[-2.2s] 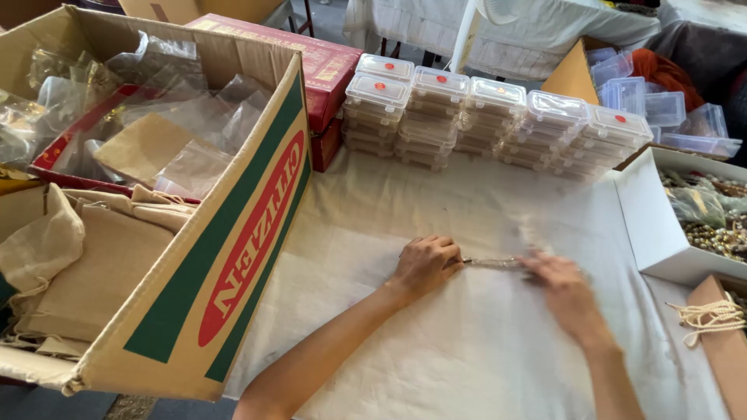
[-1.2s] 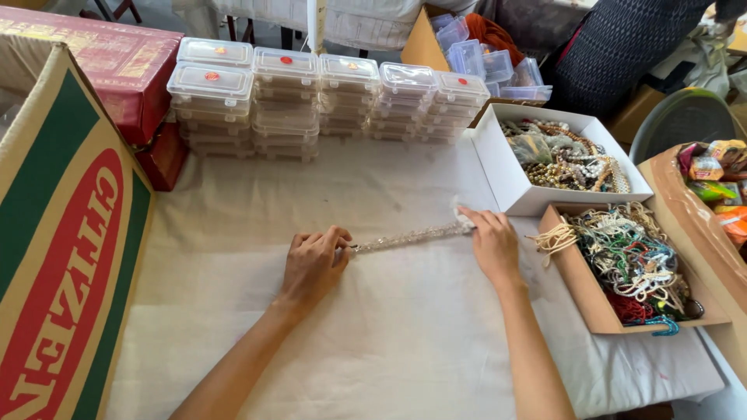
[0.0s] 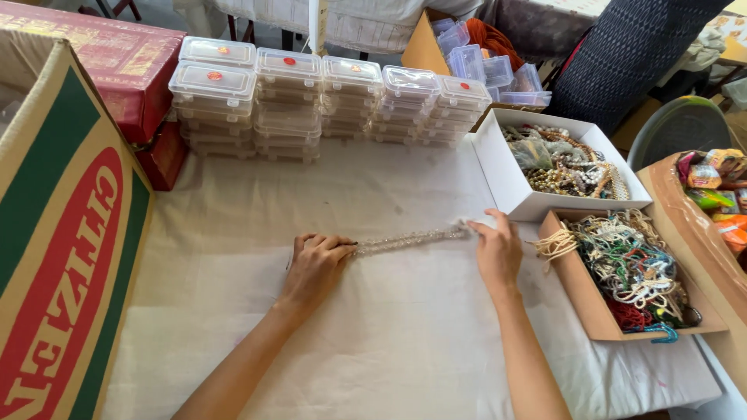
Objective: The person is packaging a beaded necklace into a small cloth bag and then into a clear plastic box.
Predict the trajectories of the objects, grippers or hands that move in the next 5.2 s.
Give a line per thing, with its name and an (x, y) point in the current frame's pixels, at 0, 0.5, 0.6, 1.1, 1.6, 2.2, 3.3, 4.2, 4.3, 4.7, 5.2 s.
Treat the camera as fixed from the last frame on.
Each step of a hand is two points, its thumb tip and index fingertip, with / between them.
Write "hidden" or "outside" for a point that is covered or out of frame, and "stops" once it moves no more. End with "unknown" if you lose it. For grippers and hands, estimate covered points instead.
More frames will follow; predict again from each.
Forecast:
clear beaded necklace: (409, 240) (403, 244) (403, 244) (394, 246) (409, 244) (429, 239) (411, 238) (405, 242) (406, 238) (405, 240) (384, 235)
small frayed cream cloth: (463, 225) (464, 226) (462, 224) (450, 234) (470, 228) (365, 232) (467, 224) (470, 230) (469, 229) (474, 234) (419, 224)
left hand: (350, 256)/(353, 250) (352, 247)/(345, 239) (351, 248)/(346, 240) (353, 241)/(348, 237) (348, 235)/(350, 234) (351, 243)/(353, 211) (349, 243)/(354, 230) (347, 237)/(354, 232) (347, 239)/(352, 233) (349, 250)/(348, 238) (348, 246)/(345, 229)
right hand: (481, 235)/(468, 221) (458, 237)/(453, 224) (454, 238)/(448, 229) (446, 250)/(433, 237) (466, 237)/(473, 216) (390, 250)/(375, 228) (490, 235)/(472, 221) (467, 236)/(467, 228) (466, 236)/(467, 228) (470, 248)/(479, 214) (432, 240)/(426, 222)

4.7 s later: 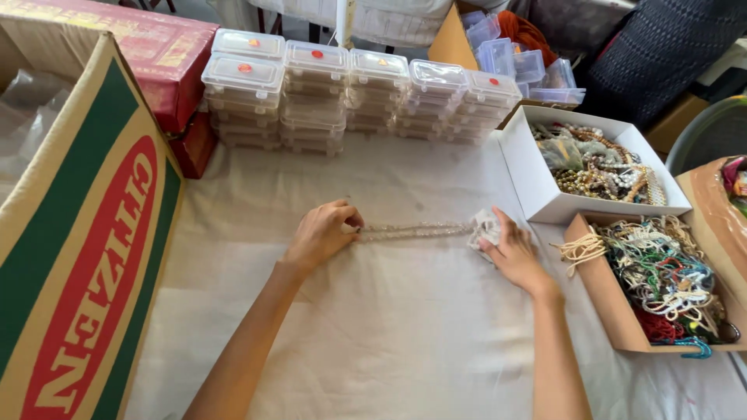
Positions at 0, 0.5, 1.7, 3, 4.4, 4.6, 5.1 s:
clear beaded necklace: (416, 231) (395, 225) (445, 224) (437, 219) (420, 229) (454, 228) (418, 230)
small frayed cream cloth: (486, 229) (430, 216) (387, 231) (380, 234) (486, 217) (390, 229) (468, 236)
right hand: (481, 243)/(492, 209) (443, 233)/(437, 215) (395, 236)/(393, 227) (402, 231)/(381, 215) (497, 217)/(496, 190) (405, 221)/(400, 205) (485, 228)/(464, 212)

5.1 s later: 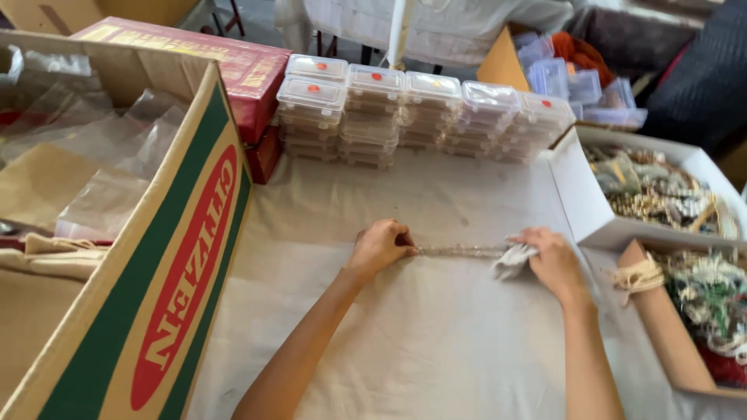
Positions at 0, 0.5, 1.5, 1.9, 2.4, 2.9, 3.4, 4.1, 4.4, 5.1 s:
clear beaded necklace: (462, 251) (437, 255) (463, 252) (455, 249) (455, 252) (463, 246) (447, 253) (462, 253) (448, 251) (452, 259)
small frayed cream cloth: (512, 260) (450, 274) (521, 251) (522, 255) (524, 258) (534, 244) (498, 261) (520, 258) (500, 240) (496, 256)
left hand: (414, 252)/(408, 246) (410, 256)/(405, 249) (411, 252)/(407, 246) (405, 247)/(402, 239) (406, 244)/(405, 239) (407, 261)/(409, 250) (410, 255)/(412, 242) (411, 257)/(411, 248) (411, 255)/(410, 247) (457, 280)/(466, 227)
right hand: (531, 253)/(510, 236) (477, 265)/(456, 251) (547, 251)/(526, 232) (538, 261)/(529, 244) (528, 268)/(512, 248) (532, 257)/(536, 235) (504, 261)/(480, 250) (533, 252)/(512, 243) (491, 238)/(489, 226) (495, 247)/(489, 232)

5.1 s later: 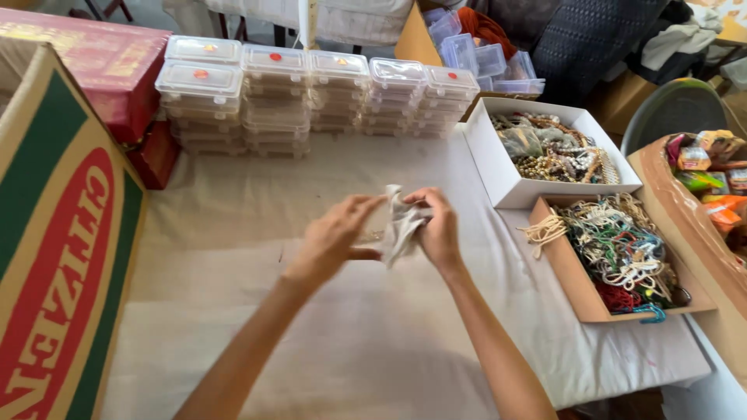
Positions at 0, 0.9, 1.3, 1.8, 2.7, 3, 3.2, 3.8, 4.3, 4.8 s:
clear beaded necklace: (373, 234) (370, 227) (379, 208) (398, 203) (391, 190) (362, 192) (360, 192) (377, 205) (370, 204) (344, 195)
small frayed cream cloth: (402, 225) (176, 228) stops
left hand: (381, 254)/(382, 199) (305, 217)/(299, 182) (386, 199)/(375, 174) (380, 192)/(380, 192) (345, 161)/(355, 168) (338, 150)/(349, 139) (350, 162)/(357, 143) (381, 199)/(383, 184) (377, 191)/(380, 198) (348, 156)/(361, 168)
right hand: (418, 215)/(410, 201) (379, 226)/(383, 219) (387, 172)/(383, 165) (415, 154)/(409, 149) (417, 155)/(417, 146) (376, 189)/(379, 180) (365, 208)/(357, 192) (387, 183)/(380, 168) (385, 180)/(374, 170) (359, 192)/(348, 185)

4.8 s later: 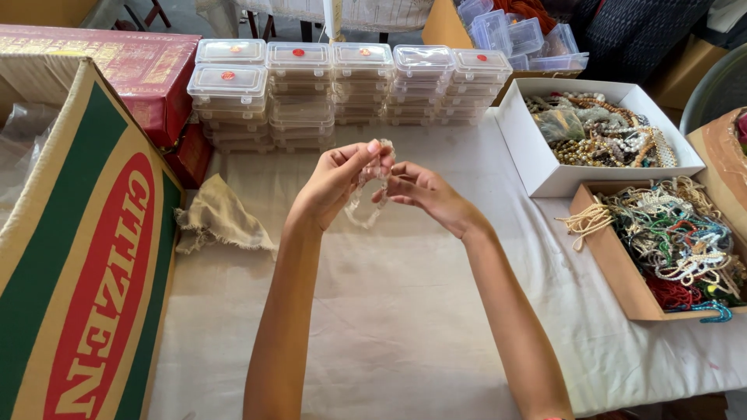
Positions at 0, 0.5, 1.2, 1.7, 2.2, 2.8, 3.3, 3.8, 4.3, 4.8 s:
clear beaded necklace: (373, 183) (401, 167) (388, 178) (397, 192) (387, 188) (371, 155) (372, 152) (393, 159) (410, 178) (405, 170)
left hand: (377, 145)/(390, 157) (370, 139)/(391, 151) (379, 147)/(390, 134) (401, 173)/(406, 176) (394, 174)/(394, 186) (356, 137)/(366, 130) (363, 140)/(371, 130) (385, 156)/(391, 145) (414, 186)/(415, 185) (411, 188)/(404, 178)
right hand: (389, 181)/(378, 175) (429, 143)/(429, 140) (391, 181)/(383, 159) (412, 167)/(404, 159) (407, 170)/(395, 164) (376, 187)/(391, 164) (396, 168)/(400, 157) (403, 175)/(398, 168) (417, 170)/(414, 157) (423, 172)/(427, 151)

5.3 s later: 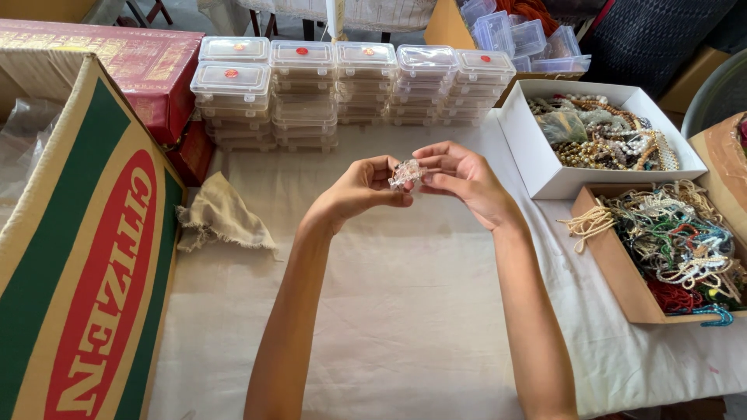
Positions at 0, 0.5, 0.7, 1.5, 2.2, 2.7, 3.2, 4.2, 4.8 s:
clear beaded necklace: (406, 175) (407, 167) (401, 163) (411, 209) (407, 211) (404, 216) (401, 222) stops
left hand: (411, 201)/(407, 181) (413, 185)/(406, 177) (401, 162)/(406, 169) (408, 197)/(394, 212) (398, 196)/(399, 195) (413, 183)/(408, 182) (383, 196)/(376, 181) (387, 231)/(394, 189) (393, 237)/(404, 183)
right hand: (430, 177)/(420, 153) (420, 165)/(407, 156) (418, 164)/(404, 150) (411, 180)/(393, 176) (408, 184)/(397, 182) (394, 202)/(396, 204) (404, 182)/(402, 164) (419, 240)/(405, 204) (418, 236)/(404, 213)

